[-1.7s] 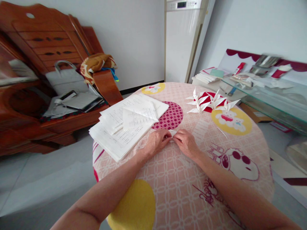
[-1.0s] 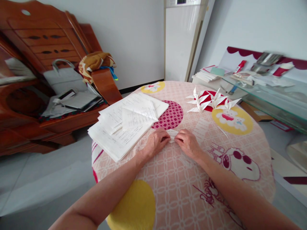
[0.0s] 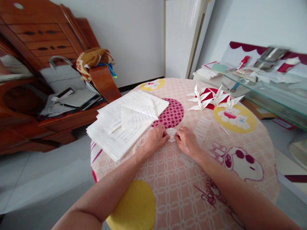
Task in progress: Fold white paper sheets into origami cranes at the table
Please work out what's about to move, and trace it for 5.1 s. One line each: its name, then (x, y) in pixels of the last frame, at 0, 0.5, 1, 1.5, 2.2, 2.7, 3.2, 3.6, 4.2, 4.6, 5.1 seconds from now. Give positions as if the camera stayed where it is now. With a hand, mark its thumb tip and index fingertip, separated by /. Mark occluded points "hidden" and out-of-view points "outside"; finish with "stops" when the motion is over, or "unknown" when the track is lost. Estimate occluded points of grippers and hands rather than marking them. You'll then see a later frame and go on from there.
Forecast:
left hand: (166, 135)/(165, 139) (170, 138)/(170, 139) (168, 135)/(167, 139) (167, 135)/(165, 139) (166, 135)/(164, 138) (167, 136)/(164, 137) (169, 136)/(165, 137) (169, 135)/(165, 137) (164, 137)/(164, 135) (163, 132)/(166, 128) (171, 130)/(168, 129)

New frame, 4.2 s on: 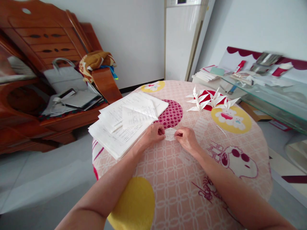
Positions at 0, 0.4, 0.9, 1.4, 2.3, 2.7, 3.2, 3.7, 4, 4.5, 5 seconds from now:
white folded origami paper: (170, 134) (169, 134) (172, 132) (175, 127) (177, 141) (175, 140) stops
left hand: (163, 136)/(164, 135) (162, 131)/(166, 128) (170, 130)/(168, 129) (177, 129)/(173, 128) (169, 138)/(174, 139) (170, 139)/(173, 139) (170, 140)/(175, 139) (173, 146)/(176, 140) stops
right hand: (177, 136)/(174, 138) (177, 136)/(175, 138) (177, 135)/(179, 139) (179, 129)/(179, 134) (176, 136)/(178, 138) (177, 134)/(173, 135) (179, 140)/(177, 145) (175, 146)/(178, 148) (176, 145)/(177, 148) stops

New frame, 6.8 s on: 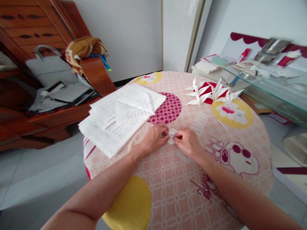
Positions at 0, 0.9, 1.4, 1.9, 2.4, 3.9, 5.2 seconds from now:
white folded origami paper: (172, 135) (173, 136) (173, 135) (172, 135) (171, 136) (173, 135) (177, 132)
left hand: (167, 136)/(167, 139) (168, 138)/(169, 139) (170, 137)/(170, 140) (167, 134)/(167, 138) (167, 135)/(165, 138) (164, 136)/(165, 133) (167, 134)/(174, 131)
right hand: (176, 138)/(175, 142) (177, 139)/(176, 142) (177, 138)/(177, 142) (178, 137)/(177, 141) (177, 137)/(177, 141) (182, 139)/(179, 141) (184, 122)/(176, 126)

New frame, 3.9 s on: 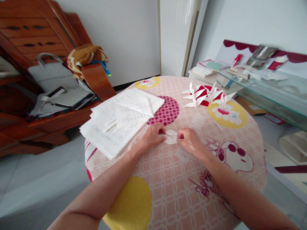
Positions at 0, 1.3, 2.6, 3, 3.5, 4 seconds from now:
left hand: (163, 138)/(164, 135) (166, 135)/(172, 133) (165, 130)/(159, 115) (171, 138)/(176, 138) (171, 141)/(174, 143) (172, 145)/(174, 146)
right hand: (180, 140)/(178, 142) (182, 123)/(174, 127) (177, 137)/(178, 140) (174, 141)/(178, 143) (178, 146)/(175, 145) (177, 146)/(178, 149)

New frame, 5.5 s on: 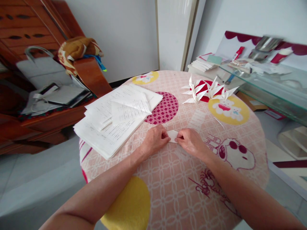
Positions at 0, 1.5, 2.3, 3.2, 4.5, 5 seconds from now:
white folded origami paper: (173, 136) (176, 136) (173, 136) (172, 135) (170, 130) (168, 130)
left hand: (166, 137)/(166, 141) (167, 137)/(166, 140) (166, 139)/(165, 139) (168, 138)/(167, 134) (172, 125)/(169, 126) (169, 131)/(170, 126)
right hand: (177, 139)/(178, 143) (187, 143)/(186, 145) (176, 141)/(179, 143) (178, 140)/(177, 132) (173, 132)/(175, 138) (174, 136)/(174, 140)

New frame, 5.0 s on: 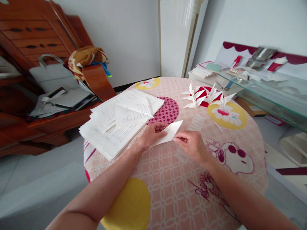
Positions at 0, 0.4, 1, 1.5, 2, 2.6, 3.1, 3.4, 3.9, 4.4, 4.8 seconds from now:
white folded origami paper: (168, 133) (171, 144) (173, 144) stops
left hand: (170, 134)/(170, 129) (171, 143)/(174, 140) (169, 146)/(171, 145) (169, 147)/(170, 149) (168, 147)/(169, 149) (168, 144)/(168, 147) (168, 143)/(166, 146) stops
right hand: (174, 139)/(174, 143) (180, 142)/(176, 146) (177, 149)/(177, 149) (177, 147)/(178, 151) (174, 148)/(174, 151) (176, 143)/(178, 149) (177, 143)/(177, 147) (177, 142)/(177, 147) (177, 142)/(176, 146) (175, 143)/(176, 146) (182, 144)/(180, 146)

